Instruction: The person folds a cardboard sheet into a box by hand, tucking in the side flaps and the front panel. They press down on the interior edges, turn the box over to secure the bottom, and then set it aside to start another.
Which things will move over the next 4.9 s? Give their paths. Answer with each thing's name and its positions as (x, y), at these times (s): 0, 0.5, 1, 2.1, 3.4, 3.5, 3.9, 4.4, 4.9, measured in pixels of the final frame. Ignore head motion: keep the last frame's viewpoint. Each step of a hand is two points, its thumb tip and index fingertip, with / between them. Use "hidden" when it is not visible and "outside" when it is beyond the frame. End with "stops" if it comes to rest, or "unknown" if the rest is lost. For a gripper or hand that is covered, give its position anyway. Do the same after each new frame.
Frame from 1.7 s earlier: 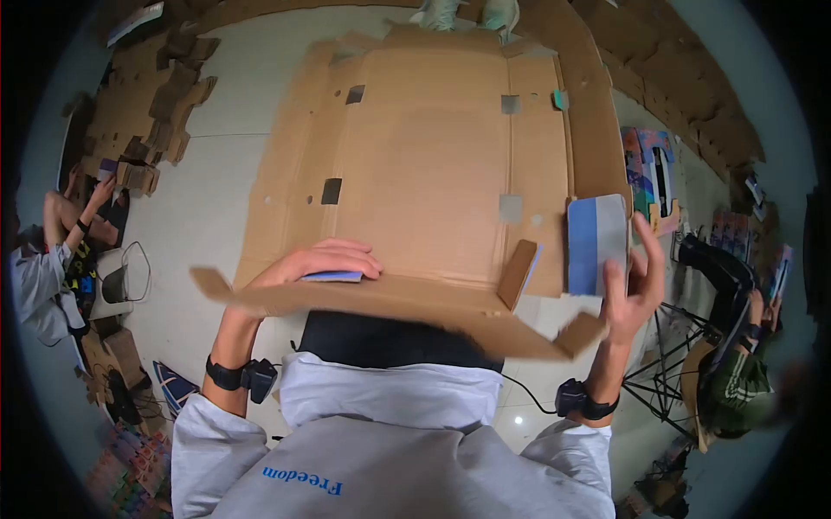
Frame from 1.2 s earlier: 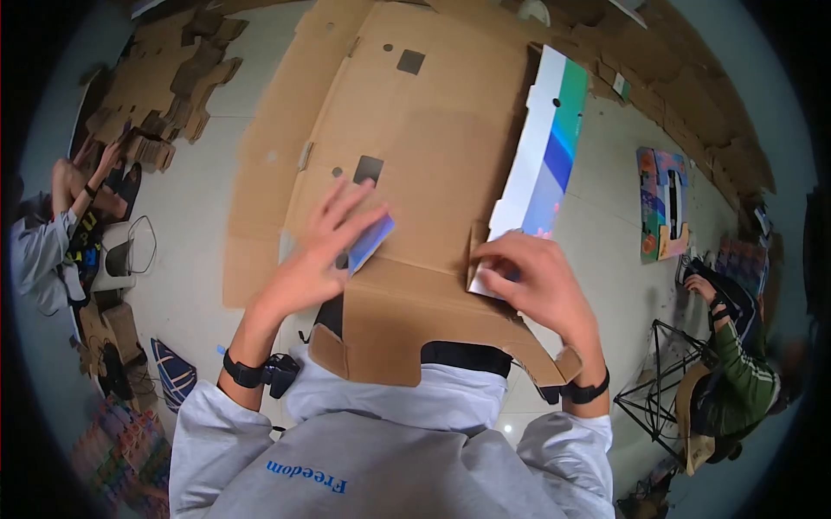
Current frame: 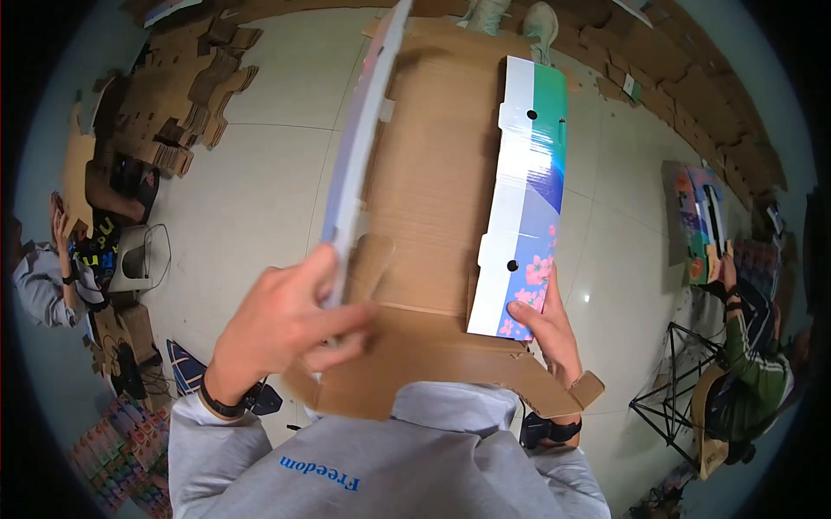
colorful printed cardboard peach box: (441, 214) (457, 205) (468, 185) (466, 173) (466, 240) (470, 240) (475, 239) (484, 233) (483, 249)
left hand: (356, 326)/(371, 306) (349, 351)/(396, 322) (395, 255)/(336, 198) (383, 220)/(358, 174) (444, 95)/(432, 88) (377, 65)/(376, 64) (388, 84)/(402, 90) (373, 23)/(403, 32) (405, 77)/(411, 62)
right hand: (509, 304)/(531, 248) (510, 295)/(527, 244) (583, 268)/(561, 249) (547, 240)/(550, 219) (533, 111)/(532, 113) (585, 99)/(575, 97) (543, 132)/(529, 134) (633, 122)/(604, 122) (586, 135)/(591, 139)

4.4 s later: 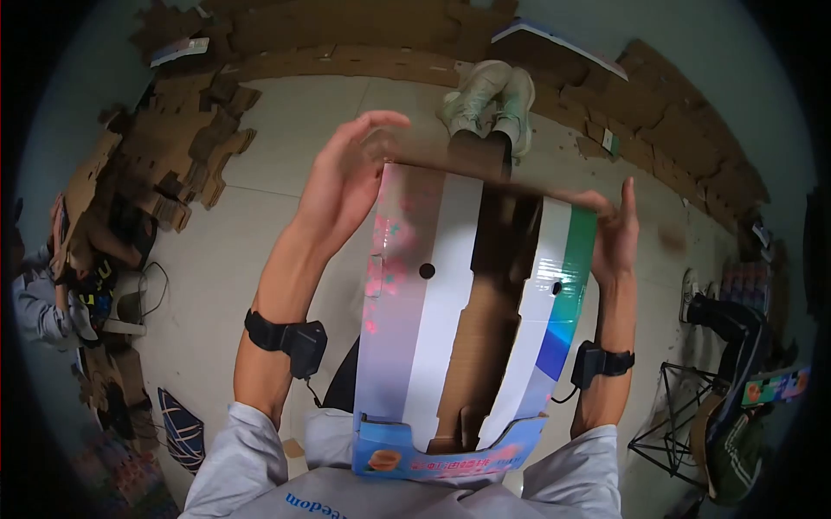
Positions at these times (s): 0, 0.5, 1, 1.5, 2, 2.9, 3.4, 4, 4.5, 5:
colorful printed cardboard peach box: (474, 318) (473, 329) (472, 330) (470, 332) (469, 326) (469, 328) (464, 322) (465, 329) (461, 329) (459, 321)
left hand: (374, 126)/(401, 134) (403, 175)/(407, 155) (403, 186)/(410, 164) (405, 187)/(419, 174) (414, 193)/(418, 172) (403, 199)/(414, 180) (393, 198)/(401, 177) (454, 354)/(442, 328) (441, 381)/(449, 348) (425, 355)/(443, 304)
right hand: (611, 195)/(584, 200) (567, 212)/(572, 217) (578, 225)/(569, 234) (577, 229)/(566, 231) (545, 224)/(548, 209) (528, 203)/(539, 192) (509, 212)/(525, 186) (487, 348)/(537, 283) (486, 343)/(529, 281) (481, 332)/(512, 267)

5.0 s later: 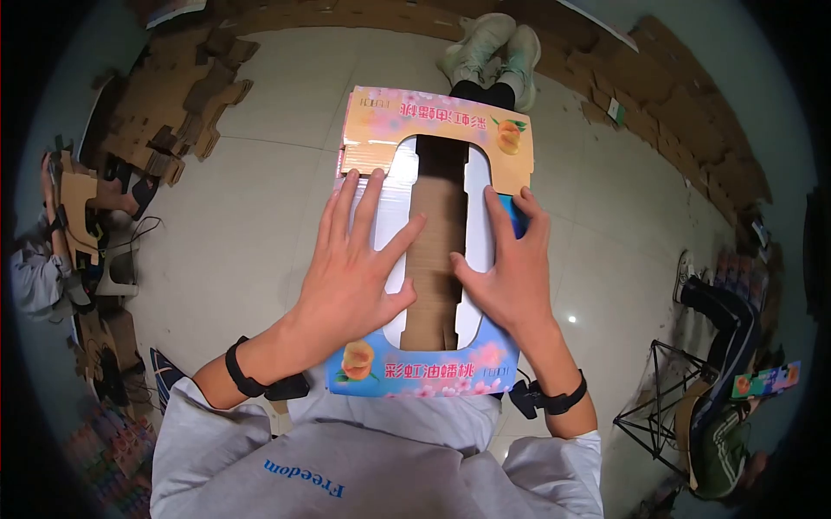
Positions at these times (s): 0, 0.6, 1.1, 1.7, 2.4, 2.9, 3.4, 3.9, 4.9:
colorful printed cardboard peach box: (436, 244) (425, 245) (422, 254) (425, 248) (424, 242) (428, 244) (423, 246) (416, 243) (415, 254)
left hand: (399, 278)/(419, 221) (387, 281)/(404, 229) (407, 152)/(402, 104) (414, 160)/(423, 105) (417, 164)/(427, 110) (384, 280)/(404, 217) (381, 326)/(396, 285) (386, 376)/(423, 345) (414, 322)/(413, 277)
right hand: (460, 261)/(493, 191) (461, 275)/(485, 233) (445, 275)/(469, 235) (446, 279)/(470, 237) (454, 274)/(485, 230) (469, 265)/(484, 233) (499, 231)/(516, 190) (531, 187)/(518, 152) (486, 218)/(488, 207)

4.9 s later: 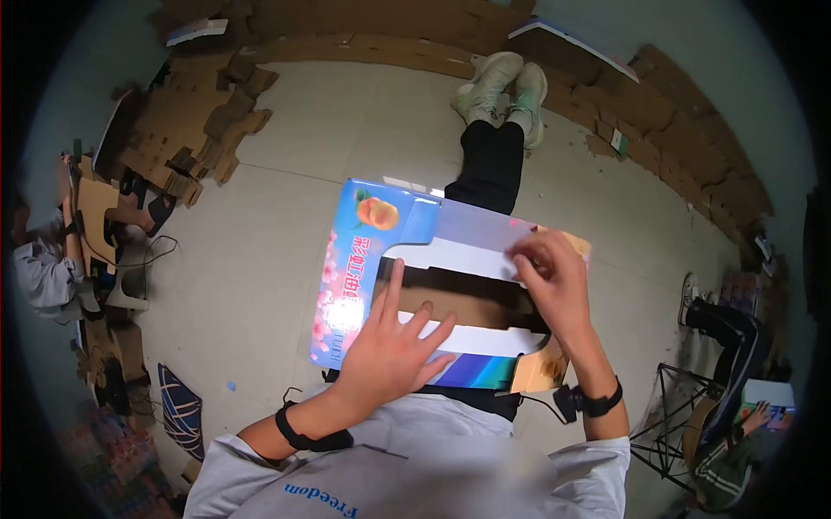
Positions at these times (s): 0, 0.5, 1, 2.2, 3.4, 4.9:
colorful printed cardboard peach box: (452, 296) (447, 287) (441, 285) (413, 290) (414, 285) (411, 271)
left hand: (449, 357)/(450, 317) (429, 333)/(439, 298) (424, 327)/(437, 296) (360, 355)/(348, 344) (377, 335)/(387, 325) (427, 336)/(447, 307)
right hand: (515, 264)/(517, 254) (541, 264)/(550, 226) (525, 256)/(543, 223) (487, 288)/(497, 235) (504, 300)/(520, 280) (545, 289)/(537, 248)

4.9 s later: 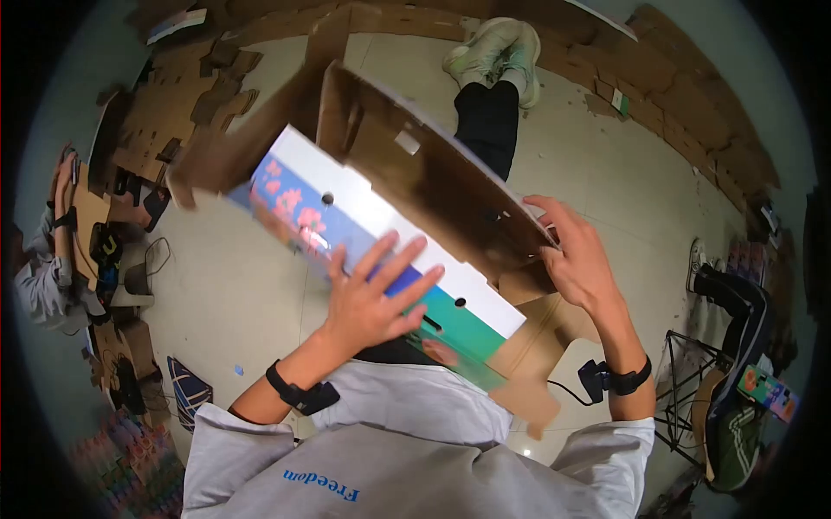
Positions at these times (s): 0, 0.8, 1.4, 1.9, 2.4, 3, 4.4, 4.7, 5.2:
colorful printed cardboard peach box: (396, 234) (447, 199) (459, 208) (452, 208) (454, 199) (445, 211) (455, 206) (452, 202) (448, 216)
left hand: (418, 303)/(436, 271) (419, 151)/(431, 112) (408, 273)/(453, 243) (425, 289)/(473, 275) (412, 282)/(478, 285) (413, 306)/(474, 309) (410, 301)/(473, 304) (410, 323)/(459, 294) (405, 119)/(381, 79)
right hand: (543, 248)/(532, 203) (496, 301)/(489, 225) (507, 270)/(467, 231) (470, 297)/(478, 234) (470, 38)/(489, 42) (435, 53)/(454, 67) (525, 67)/(520, 69) (515, 98)/(517, 89) (517, 99)/(512, 91)

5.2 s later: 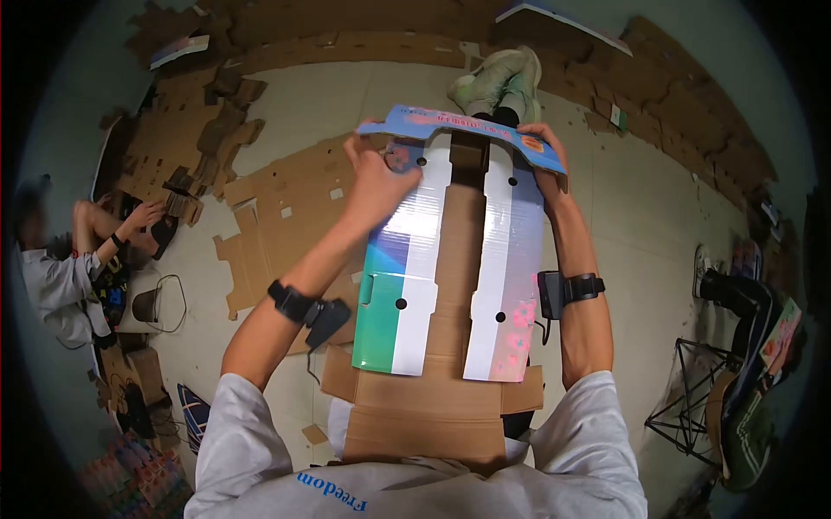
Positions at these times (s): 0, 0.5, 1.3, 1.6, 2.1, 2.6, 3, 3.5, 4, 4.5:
colorful printed cardboard peach box: (457, 266) (458, 269) (458, 262) (451, 265) (451, 267) (451, 269) (463, 273) (459, 272) (459, 250) (462, 219)
left hand: (410, 167)/(383, 125) (401, 173)/(405, 129) (398, 156)/(385, 117) (390, 169)/(382, 129) (388, 204)/(401, 163) (322, 367)/(334, 350) (382, 397)/(399, 401) (389, 379)/(400, 359) (398, 331)/(354, 293) (402, 282)/(369, 267)
right hand: (523, 140)/(518, 131) (581, 190)/(562, 183) (541, 160)/(552, 180) (530, 163)/(537, 168) (535, 178)/(539, 177) (511, 392)/(522, 365) (504, 402)/(513, 390) (518, 367)/(512, 361) (511, 341)/(540, 321) (543, 264)/(550, 239)

